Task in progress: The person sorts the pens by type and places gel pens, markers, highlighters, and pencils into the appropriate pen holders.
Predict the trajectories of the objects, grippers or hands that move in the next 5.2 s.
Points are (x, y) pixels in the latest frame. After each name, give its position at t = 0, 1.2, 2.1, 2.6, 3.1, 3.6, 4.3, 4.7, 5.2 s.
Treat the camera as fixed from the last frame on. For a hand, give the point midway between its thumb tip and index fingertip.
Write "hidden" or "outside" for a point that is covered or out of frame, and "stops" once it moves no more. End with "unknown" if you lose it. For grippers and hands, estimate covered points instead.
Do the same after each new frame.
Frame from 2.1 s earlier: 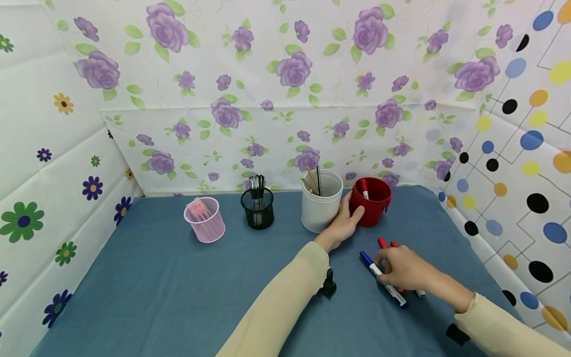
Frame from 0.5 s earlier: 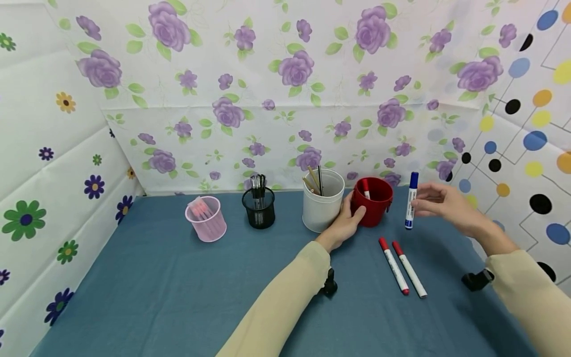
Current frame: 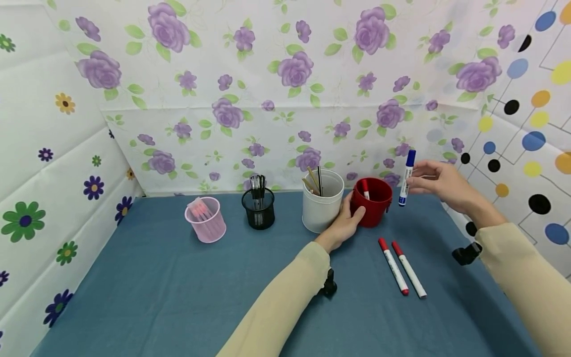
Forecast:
blue-capped white marker: (407, 178) (383, 167) (379, 177) (367, 191) stops
right hand: (402, 176) (378, 165) (374, 173) (379, 175) (389, 178) (392, 197) (391, 230) (386, 252) (383, 260)

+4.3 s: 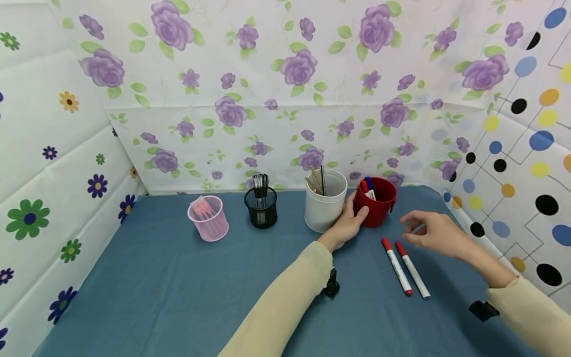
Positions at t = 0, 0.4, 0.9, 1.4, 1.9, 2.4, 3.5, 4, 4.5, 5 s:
red-capped marker with red end: (397, 267) (397, 267) (396, 266) (393, 267) (393, 262) (401, 239) (418, 188) (410, 167) (398, 162) (393, 166)
right hand: (394, 230) (389, 252) (387, 260) (382, 261) (384, 257) (393, 238) (411, 191) (402, 171) (391, 166) (384, 168)

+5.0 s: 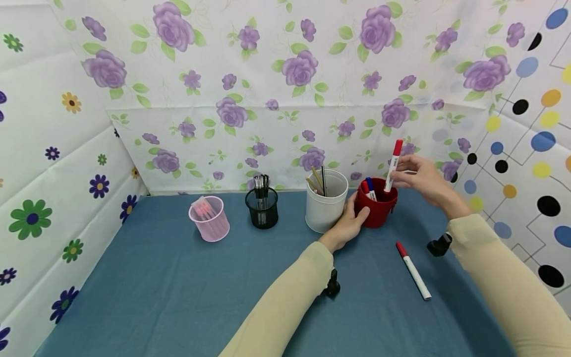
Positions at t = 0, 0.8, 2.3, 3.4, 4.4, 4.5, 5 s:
red-capped marker with red end: (393, 167) (381, 191) stops
red-capped marker with white end: (413, 271) (413, 271) (413, 271) (414, 270) (412, 250) (412, 244) (412, 212)
right hand: (385, 169) (383, 172) (409, 214) (402, 260) (399, 246) (400, 240) (402, 211)

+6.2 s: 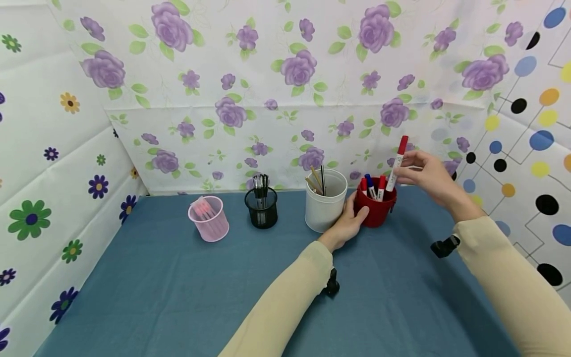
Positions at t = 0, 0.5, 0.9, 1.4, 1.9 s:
red-capped marker with white end: (398, 164) (390, 168) (387, 173) (374, 191) (374, 191)
right hand: (390, 164) (383, 167) (380, 171) (379, 172) (386, 176)

